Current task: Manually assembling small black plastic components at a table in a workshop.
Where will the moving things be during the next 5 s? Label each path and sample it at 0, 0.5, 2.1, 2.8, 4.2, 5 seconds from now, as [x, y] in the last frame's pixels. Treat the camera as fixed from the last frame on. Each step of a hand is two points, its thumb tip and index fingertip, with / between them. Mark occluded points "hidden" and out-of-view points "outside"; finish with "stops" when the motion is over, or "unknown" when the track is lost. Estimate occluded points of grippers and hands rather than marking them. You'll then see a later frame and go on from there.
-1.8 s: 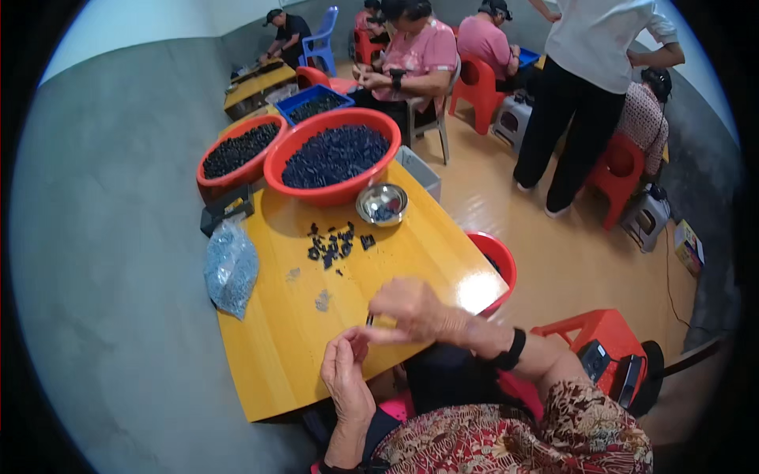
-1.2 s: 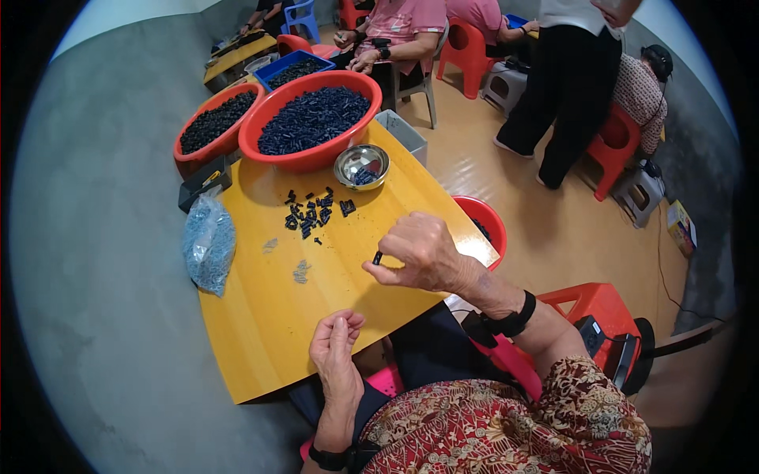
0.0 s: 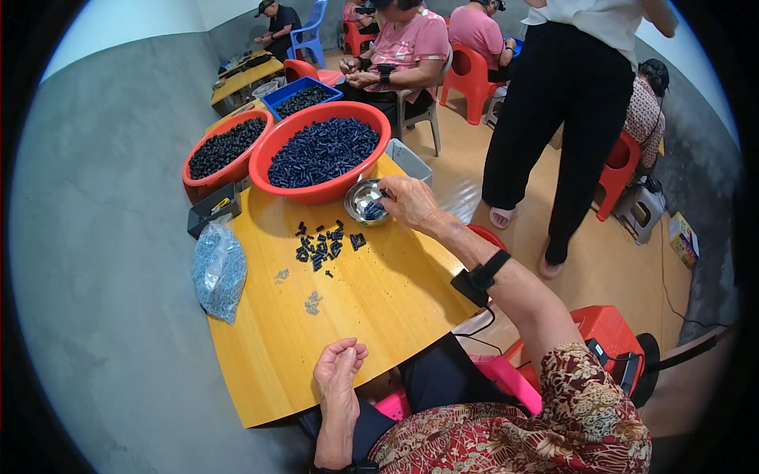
small black plastic tube: hidden hidden hidden [319, 261] hidden [328, 348]
left hand: [351, 348]/[352, 342] [342, 354]/[343, 347] [317, 354]/[317, 348] [319, 354]/[320, 349] stops
right hand: [385, 201]/[383, 190] [402, 248]/[399, 243] [328, 250]/[329, 252] [325, 260]/[321, 256] [313, 291]/[312, 289] [336, 356]/[326, 347]

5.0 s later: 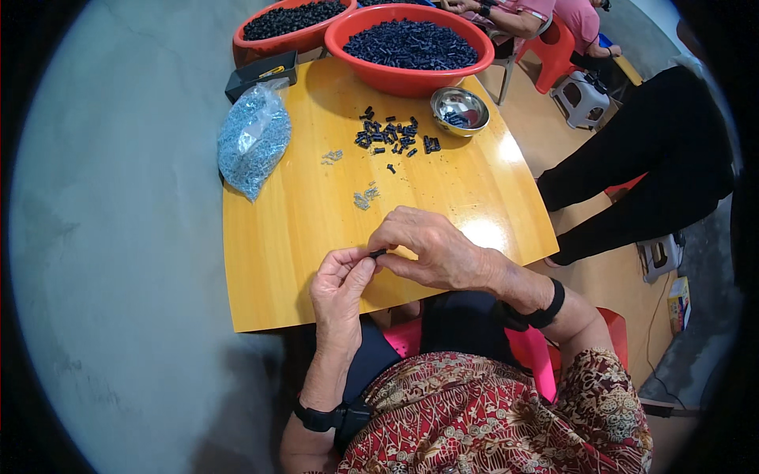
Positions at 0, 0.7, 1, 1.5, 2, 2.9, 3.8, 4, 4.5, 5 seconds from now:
small black plastic tube: [377, 254] [341, 250] [335, 254] [323, 261] [361, 265] [367, 270] [375, 272] [374, 275] stops
left hand: [368, 258]/[366, 248] [340, 258]/[342, 244] [328, 260]/[328, 253] [316, 266]/[318, 258] [352, 268]/[353, 256] [366, 277]/[363, 268] [364, 279]/[370, 271] [365, 281]/[371, 272] [368, 281]/[374, 277] [371, 284]/[370, 273]
right hand: [385, 265]/[379, 251] [353, 256]/[349, 244] [305, 135]/[287, 109] [299, 167]/[285, 153] [374, 279]/[363, 255] [381, 278]/[377, 265] [386, 279]/[384, 266] [387, 282]/[385, 271] [393, 295]/[384, 277] [386, 287]/[384, 272]

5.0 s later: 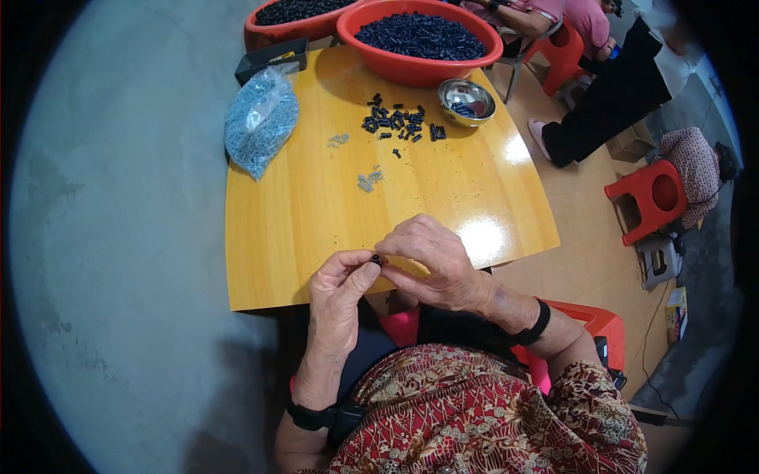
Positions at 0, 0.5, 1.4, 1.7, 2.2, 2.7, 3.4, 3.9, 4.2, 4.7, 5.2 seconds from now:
small black plastic tube: [376, 260] [374, 261] [374, 262] [367, 255] [362, 256] [361, 251] [359, 252] [355, 250] [356, 250] [357, 242] [370, 249]
tiny metal spring: hidden hidden hidden hidden hidden hidden hidden hidden hidden [363, 241] [374, 252]
left hand: [372, 265]/[371, 254] [372, 267]/[371, 256] [370, 268]/[367, 256] [364, 261]/[363, 246] [358, 259]/[361, 255] [358, 255]/[361, 251] [356, 256]/[358, 250] [351, 254]/[355, 250] [351, 254]/[355, 249] [350, 248]/[353, 239] [364, 255]/[360, 245]
right hand: [387, 268]/[386, 251] [393, 273]/[384, 258] [387, 268]/[384, 252] [384, 267]/[379, 252] [382, 163]/[383, 159] [382, 165]/[382, 162] [383, 166]/[384, 162] [386, 168]/[388, 164] [385, 169]/[387, 163] [375, 240]/[377, 235] [384, 259]/[386, 254]

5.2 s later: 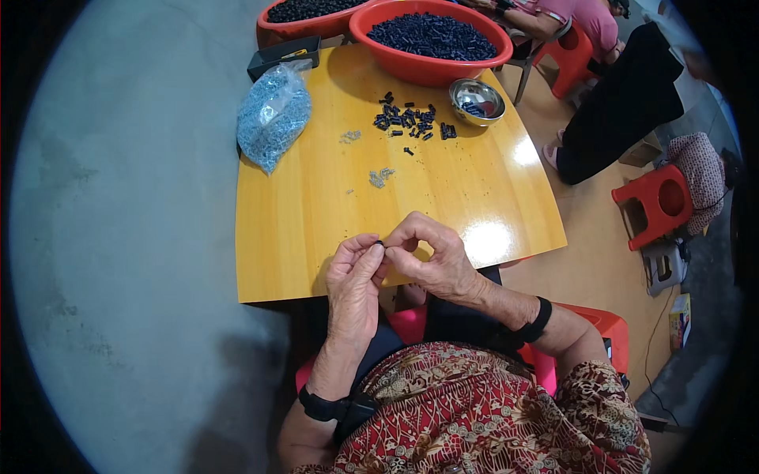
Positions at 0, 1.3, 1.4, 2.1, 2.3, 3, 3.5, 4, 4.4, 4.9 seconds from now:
small black plastic tube: [379, 244] [407, 262] [406, 262] [402, 262] [403, 259] [408, 258] [405, 257] [404, 264] [401, 255] [399, 245]
tiny metal spring: [384, 246] [412, 260] [411, 260] hidden hidden hidden hidden [403, 264] [414, 251] [426, 236]
left hand: [374, 250]/[370, 239] [402, 272]/[397, 254] [400, 271]/[397, 256] [394, 267]/[396, 257] [390, 262]/[394, 252] [395, 262]/[402, 252] [394, 264]/[401, 255] [397, 268]/[399, 256] [412, 252]/[415, 238] [388, 249]/[390, 243]
right hand: [394, 254]/[396, 249] [426, 264]/[427, 257] [425, 266]/[425, 259] [417, 277]/[415, 264] [413, 273]/[416, 256] [417, 267]/[418, 249] [415, 268]/[420, 246] [426, 267]/[426, 245] [425, 215]/[400, 227] [425, 218]/[412, 199]

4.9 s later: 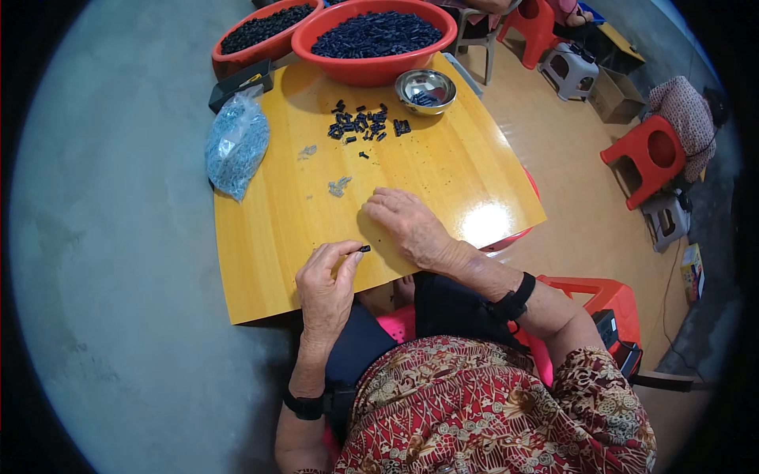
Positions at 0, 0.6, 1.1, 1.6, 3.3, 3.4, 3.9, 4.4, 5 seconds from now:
small black plastic tube: [364, 249] [364, 276] [367, 276] [359, 266] [376, 268] [375, 267] [376, 268] [377, 269] [386, 275]
tiny metal spring: [384, 236] [397, 217] [392, 219] [388, 221] [374, 262] [374, 262] [376, 265] hidden hidden
left hand: [354, 255]/[355, 248] [363, 279]/[365, 271] [360, 281]/[363, 272] [354, 272]/[357, 263] [373, 273]/[370, 261] [372, 274]/[370, 261] [372, 277]/[369, 262] [374, 276]/[374, 264] [380, 278]/[388, 273]
right hand: [390, 217]/[373, 201] [377, 280]/[372, 270] [403, 211]/[403, 201] [398, 227]/[399, 224] [389, 268]/[385, 259] [388, 268]/[385, 259] [391, 270]/[388, 262] [394, 274]/[393, 267] [402, 292]/[402, 279]

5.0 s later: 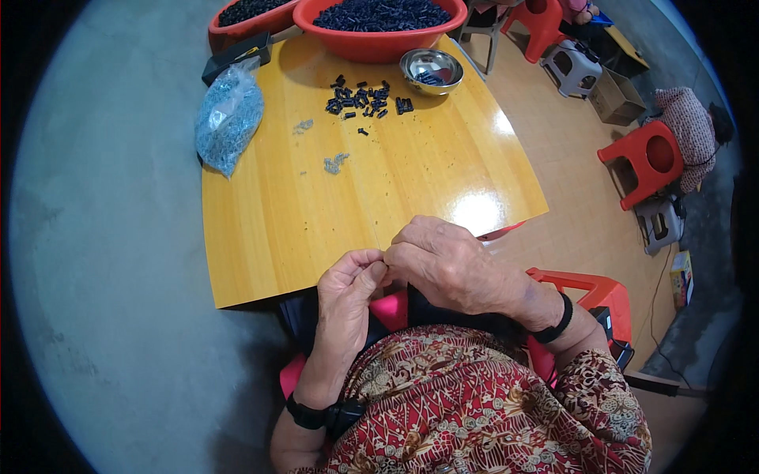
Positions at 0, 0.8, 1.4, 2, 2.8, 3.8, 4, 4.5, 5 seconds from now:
small black plastic tube: [384, 260] [373, 244] [372, 243] [374, 246] [370, 244] [370, 244] [369, 246] [360, 243] [356, 236]
left hand: [378, 262]/[385, 257] [362, 251]/[372, 242] [360, 248]/[374, 241] [363, 250]/[377, 247] [359, 249]/[375, 244] [358, 249]/[370, 244] [357, 252]/[369, 246] [347, 248]/[359, 241] [341, 235]/[356, 228]
right hand: [400, 279]/[403, 264] [386, 256]/[382, 241] [386, 254]/[388, 235] [385, 261]/[384, 245] [381, 260]/[384, 246] [381, 257]/[382, 242] [378, 255]/[383, 244] [372, 252]/[374, 239] [365, 243]/[369, 230]

